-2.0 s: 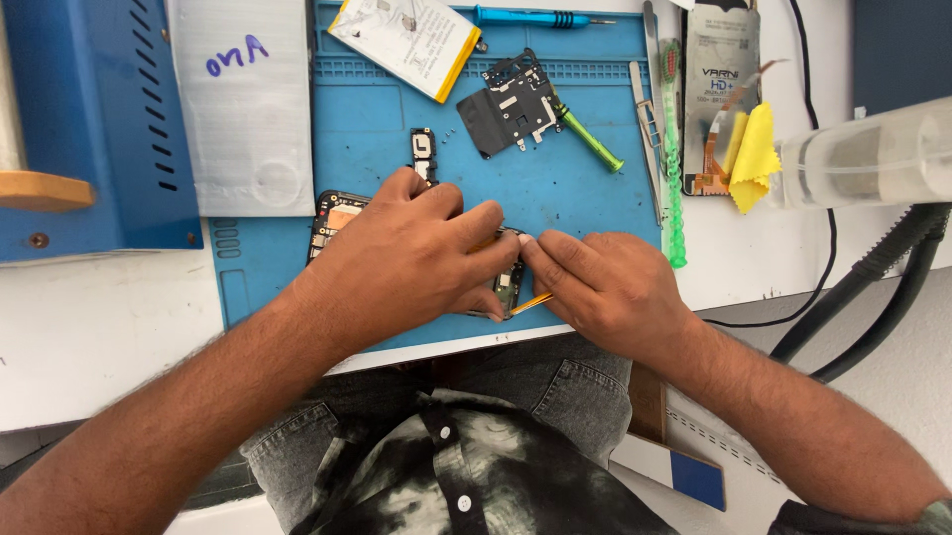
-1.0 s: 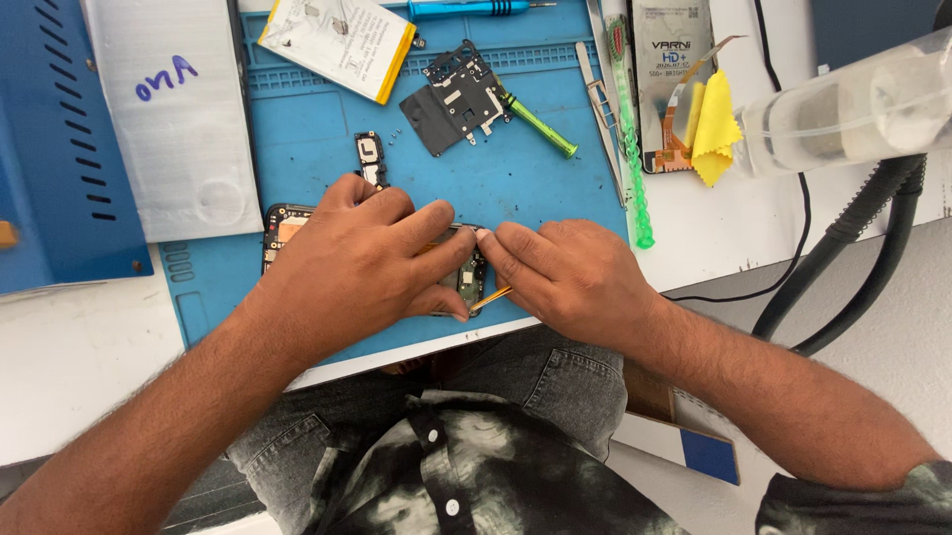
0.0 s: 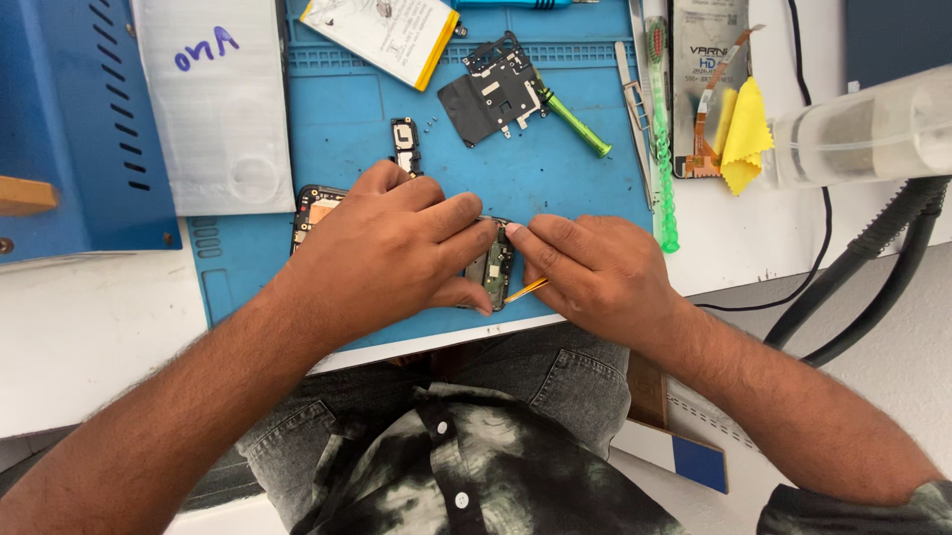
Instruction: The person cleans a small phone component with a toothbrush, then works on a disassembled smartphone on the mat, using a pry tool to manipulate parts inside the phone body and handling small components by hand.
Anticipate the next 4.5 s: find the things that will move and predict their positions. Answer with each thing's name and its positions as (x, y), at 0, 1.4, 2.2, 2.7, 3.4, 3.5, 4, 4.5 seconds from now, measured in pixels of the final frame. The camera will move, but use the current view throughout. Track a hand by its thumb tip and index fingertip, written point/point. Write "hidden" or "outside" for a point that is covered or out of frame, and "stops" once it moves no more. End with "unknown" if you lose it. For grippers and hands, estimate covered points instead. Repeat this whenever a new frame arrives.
yellow curved tweezers: (537, 284) (671, 218) (609, 237) (596, 244) (593, 238) (593, 236) (584, 186) (591, 188)
right hand: (529, 264)/(513, 231) (626, 212)/(602, 196) (566, 235)/(581, 223) (557, 237)/(575, 227) (556, 237)/(572, 225) (557, 237)/(570, 223) (551, 202)/(567, 185) (557, 203)/(572, 187)

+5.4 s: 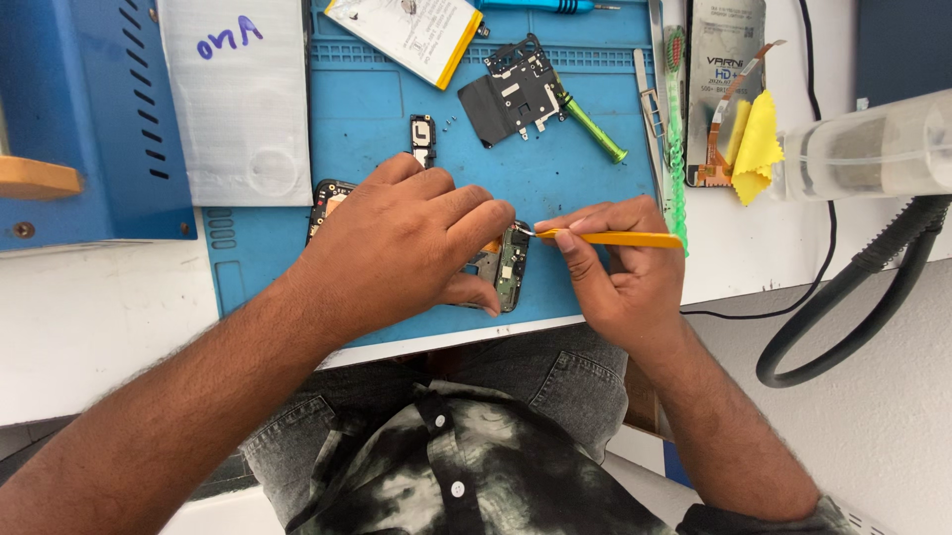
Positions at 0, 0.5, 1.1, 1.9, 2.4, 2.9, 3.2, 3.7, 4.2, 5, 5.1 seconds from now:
disassembled smartphone body: (416, 247) (412, 244) (410, 245) (412, 243) (418, 261) (438, 272) (420, 305) (420, 292) (447, 316) (457, 301) (465, 304)
yellow curved tweezers: (601, 238) (626, 261) (622, 244) (589, 230) (572, 229) (557, 266) (532, 307) (549, 414) (591, 443) (577, 421) (581, 429)
left hand: (490, 319)/(490, 226) (482, 329)/(479, 225) (487, 409)/(495, 404) (499, 322)/(475, 255) (490, 331)/(489, 279) (480, 360)/(525, 338) (427, 378)/(427, 352) (444, 351)/(419, 376) (469, 403)/(438, 435) (464, 360)/(446, 387) (460, 358)/(446, 383)
right hand: (563, 236)/(583, 224) (598, 250)/(616, 235) (601, 225)/(594, 220) (575, 211)/(565, 204) (556, 211)/(547, 201) (516, 295)/(523, 229) (478, 328)/(475, 271) (497, 350)/(504, 351) (516, 396)/(526, 393) (511, 377)/(514, 372) (509, 381)/(515, 373)

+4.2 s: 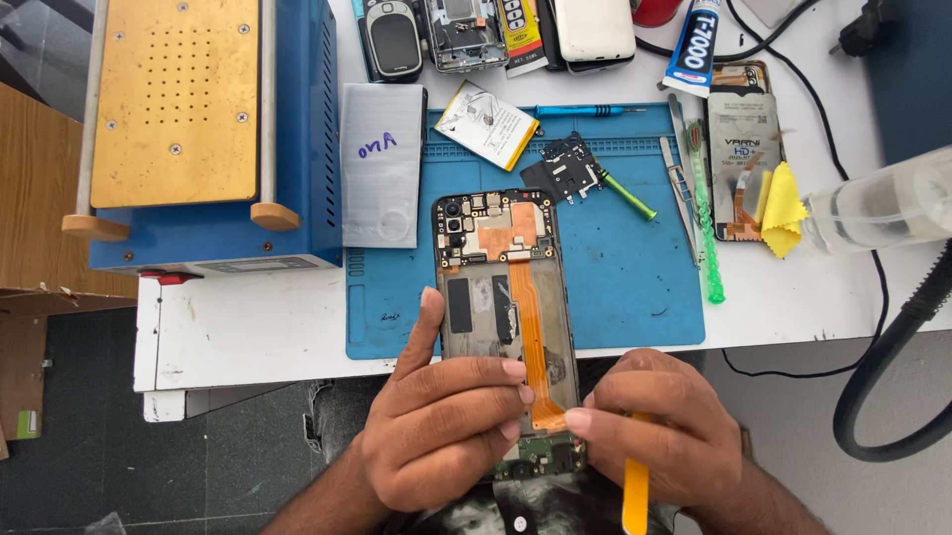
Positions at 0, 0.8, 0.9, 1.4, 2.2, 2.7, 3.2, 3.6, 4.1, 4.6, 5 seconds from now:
disassembled smartphone body: (506, 324) (515, 318) (521, 322) (509, 293) (486, 303) (482, 302) (485, 300) (485, 300) (477, 300) (475, 299) (463, 288)
yellow curved tweezers: (638, 468) (624, 445) (628, 454) (613, 387) (607, 323) (612, 250) (607, 248) (603, 247) stops
small black speaker module: (494, 217) (494, 217) (494, 217) (494, 217) (494, 217) (494, 217) (493, 229) (505, 228) (659, 261) (643, 270) (623, 263)
left hand: (524, 414)/(496, 439) (522, 383)/(505, 402) (519, 382)/(505, 399) (518, 349)/(517, 357) (543, 352)/(538, 296) (503, 352)/(472, 281) (518, 347)/(481, 259) (522, 350)/(505, 290) (558, 348)/(522, 269) (550, 340)/(523, 269) (535, 304)/(526, 260)
right hand: (569, 423)/(574, 410) (563, 402)/(564, 393) (562, 406)/(565, 395) (578, 358)/(557, 335) (585, 330)/(583, 282) (626, 263)/(612, 226) (500, 231)/(492, 184) (489, 237)/(501, 188) (639, 272)/(671, 268) (634, 266)/(644, 252) (644, 245)/(608, 236)

